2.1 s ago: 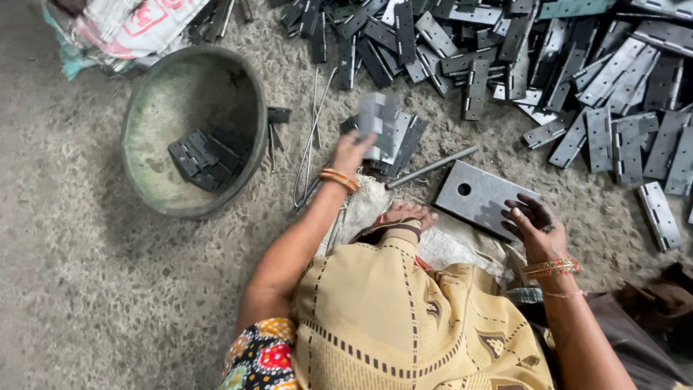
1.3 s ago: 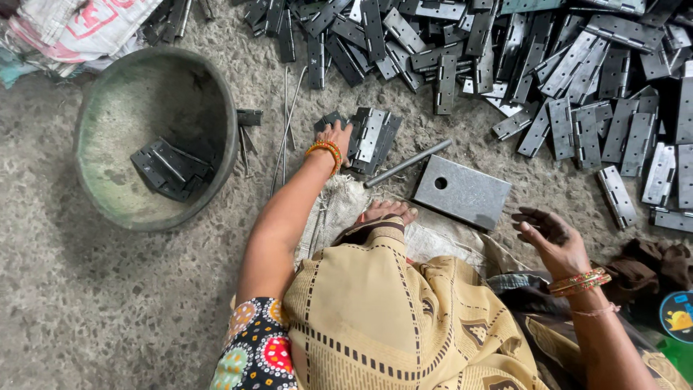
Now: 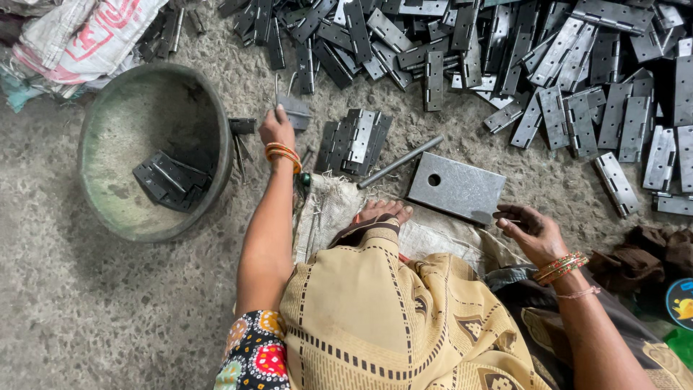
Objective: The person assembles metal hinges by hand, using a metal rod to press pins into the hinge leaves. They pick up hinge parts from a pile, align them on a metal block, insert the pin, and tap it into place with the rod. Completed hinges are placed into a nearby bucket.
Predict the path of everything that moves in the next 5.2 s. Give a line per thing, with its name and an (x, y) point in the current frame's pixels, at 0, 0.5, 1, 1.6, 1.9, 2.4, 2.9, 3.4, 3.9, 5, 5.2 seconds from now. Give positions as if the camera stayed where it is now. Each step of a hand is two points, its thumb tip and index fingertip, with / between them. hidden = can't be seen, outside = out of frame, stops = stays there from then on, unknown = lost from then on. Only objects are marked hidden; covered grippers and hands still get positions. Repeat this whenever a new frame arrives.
steel rod: (401, 161) (401, 161) (401, 161) (415, 151) (417, 146) (453, 113) (511, 174) (482, 120) (432, 140) (411, 149) (411, 149)
open steel hinge: (292, 112) (286, 117) (340, 113) (502, 193) (517, 181) (506, 179) (498, 185) (494, 180) (484, 182) (407, 164) (294, 99)
left hand: (279, 108)/(279, 108) (274, 114)/(277, 114) (320, 106)/(322, 97) (419, 158)/(419, 138) (387, 173)/(383, 156) (421, 139)/(416, 137) (467, 192)/(468, 178) (476, 161)/(485, 140) (414, 159)/(409, 148) (397, 167)/(398, 167) (304, 126)/(309, 125)
right hand: (502, 222)/(499, 208) (498, 220)/(496, 209) (489, 215)/(492, 201) (493, 192)/(498, 186) (502, 181)/(509, 173) (491, 180)/(498, 168) (483, 179)/(493, 164) (485, 185)/(492, 168) (482, 183)/(484, 182) (479, 201)/(471, 192) (483, 203)/(476, 194)

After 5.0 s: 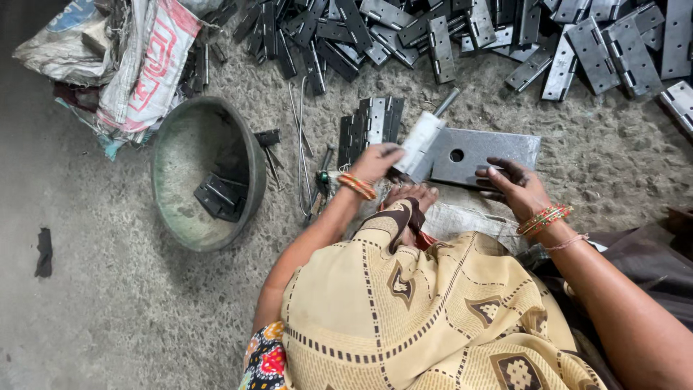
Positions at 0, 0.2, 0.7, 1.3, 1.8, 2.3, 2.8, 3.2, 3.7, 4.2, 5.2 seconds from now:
open steel hinge: (417, 146) (297, 110) (227, 165) (227, 165) hidden hidden hidden hidden hidden hidden hidden
open steel hinge: (349, 141) (349, 141) (349, 134) (343, 131) (213, 123) (219, 164) (219, 164) (219, 164) (219, 164) (219, 164) hidden
shiny open steel hinge: (374, 122) (374, 122) (374, 122) (374, 122) (374, 122) (375, 126) (372, 126) (364, 132) (370, 149) (313, 129) (215, 172)
left hand: (403, 152)/(406, 152) (303, 133)/(310, 131) (361, 158)/(352, 141) (343, 150)/(337, 137) (215, 149)/(207, 139) (374, 133)/(372, 98) (383, 135)/(374, 99) (374, 144)/(369, 113) (361, 159)/(355, 133) (297, 141)/(277, 131) (379, 128)/(355, 107)
right hand: (494, 171)/(487, 162) (499, 173)/(493, 164) (497, 175)/(492, 166) (499, 171)/(493, 161) (500, 171)/(496, 161) (500, 173)/(497, 162) (499, 173)/(496, 162) (499, 168)/(496, 158) (504, 167)/(499, 156) (513, 177)/(508, 168) (496, 174)/(494, 163)

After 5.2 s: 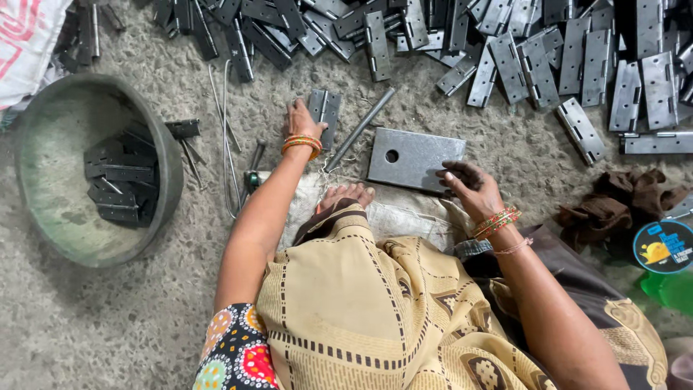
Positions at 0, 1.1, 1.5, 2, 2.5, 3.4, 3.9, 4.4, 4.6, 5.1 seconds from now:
open steel hinge: (323, 117) (126, 143) (147, 146) hidden hidden hidden hidden hidden hidden hidden
grey steel hinge: (377, 47) (377, 47) (377, 47) (360, 57) (346, 65) (365, 66) (387, 79) (406, 91) (406, 126) (447, 157)
left hand: (326, 125)/(301, 101) (164, 102)/(157, 95) (370, 77)/(363, 61) (373, 34)/(379, 21) (338, 76)/(333, 52) (382, 88)/(366, 72) unknown
right hand: (448, 177)/(444, 166) (452, 176)/(449, 166) (458, 167)/(454, 157) (458, 156)/(453, 147) (455, 162)/(452, 151) (438, 171)/(438, 162) (452, 164)/(454, 156) (442, 169)/(446, 158) (443, 171)/(449, 157) (450, 158)/(449, 156)

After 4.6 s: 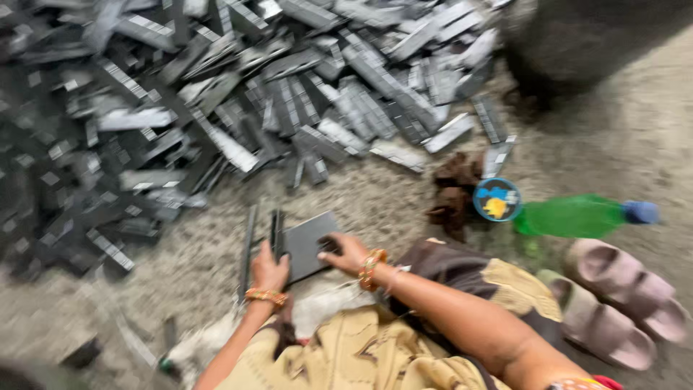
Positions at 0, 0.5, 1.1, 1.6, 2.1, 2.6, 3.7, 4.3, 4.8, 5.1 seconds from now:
grey steel hinge: (277, 236) (314, 245) (315, 250) (307, 239) stops
grey steel hinge: (293, 171) (293, 171) (293, 171) (293, 171) (293, 171) (276, 164) (189, 208) (230, 215) (273, 237) (315, 245)
left hand: (285, 256)/(270, 246) (319, 264)/(301, 260) (303, 256)/(312, 255) (295, 258)/(285, 251) (284, 190)/(270, 173) (274, 192)/(261, 169) (215, 228)/(198, 222) (236, 240)/(233, 238) (272, 262)/(263, 262) (303, 269)/(297, 255)
right hand: (322, 257)/(322, 242) (323, 242)/(323, 240) (327, 245)/(321, 231) (327, 248)/(325, 232) (322, 242)/(318, 227) (321, 239)/(316, 227) (322, 243)/(320, 228) (322, 245)/(319, 231) (319, 250)/(316, 237) (315, 239)/(311, 237)

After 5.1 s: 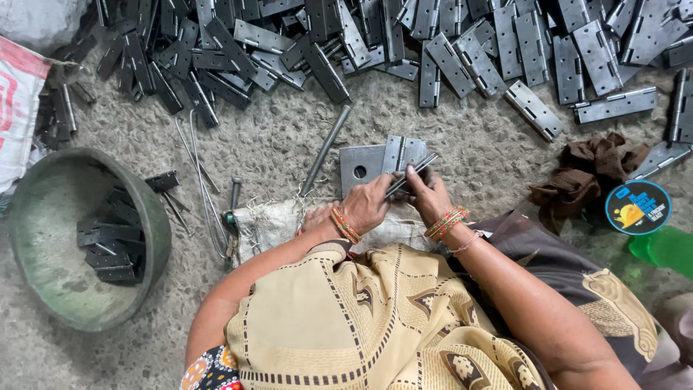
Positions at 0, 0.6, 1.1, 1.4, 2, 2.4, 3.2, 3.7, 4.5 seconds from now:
grey steel hinge: (410, 177) (420, 172) (411, 178) (408, 177) (321, 83) (364, 148) (351, 149) (365, 160) (396, 170)
left hand: (390, 196)/(389, 180) (407, 194)/(405, 173) (391, 180)/(393, 158) (386, 182)/(387, 176) (337, 123)/(340, 112) (355, 168)/(358, 176) (344, 166)/(348, 178) (359, 179)/(356, 176) (331, 102)/(322, 100)
right hand: (412, 170)/(406, 167) (427, 168)/(415, 162) (427, 170)/(416, 182) (425, 170)/(413, 181) (425, 163)/(412, 162) (417, 169)/(411, 170) (411, 175)/(411, 171) (419, 169)/(420, 165) (421, 167)/(418, 165)

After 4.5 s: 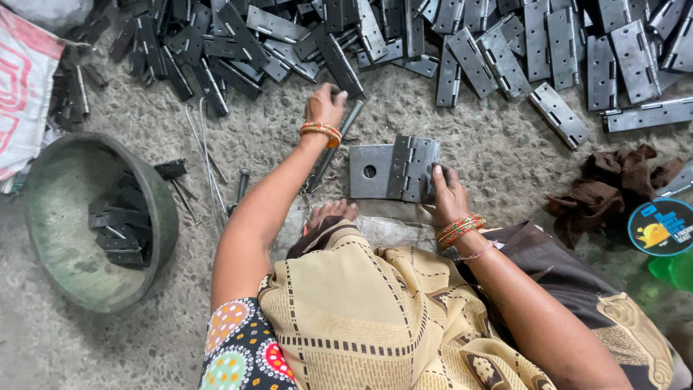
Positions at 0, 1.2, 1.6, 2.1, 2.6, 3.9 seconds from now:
dark steel hinge: (340, 66) (340, 111) (308, 116) (355, 138) (374, 157) (420, 196)
left hand: (345, 93)/(336, 91) (339, 112)/(342, 112) (338, 135)/(312, 119) (356, 156)/(346, 148) (365, 181)/(357, 174) (402, 202)/(399, 192)
right hand: (437, 169)/(434, 166) (444, 167)/(432, 163) (445, 171)/(435, 166) (444, 172)/(433, 167) (433, 178)/(427, 170) (422, 193)/(412, 186)

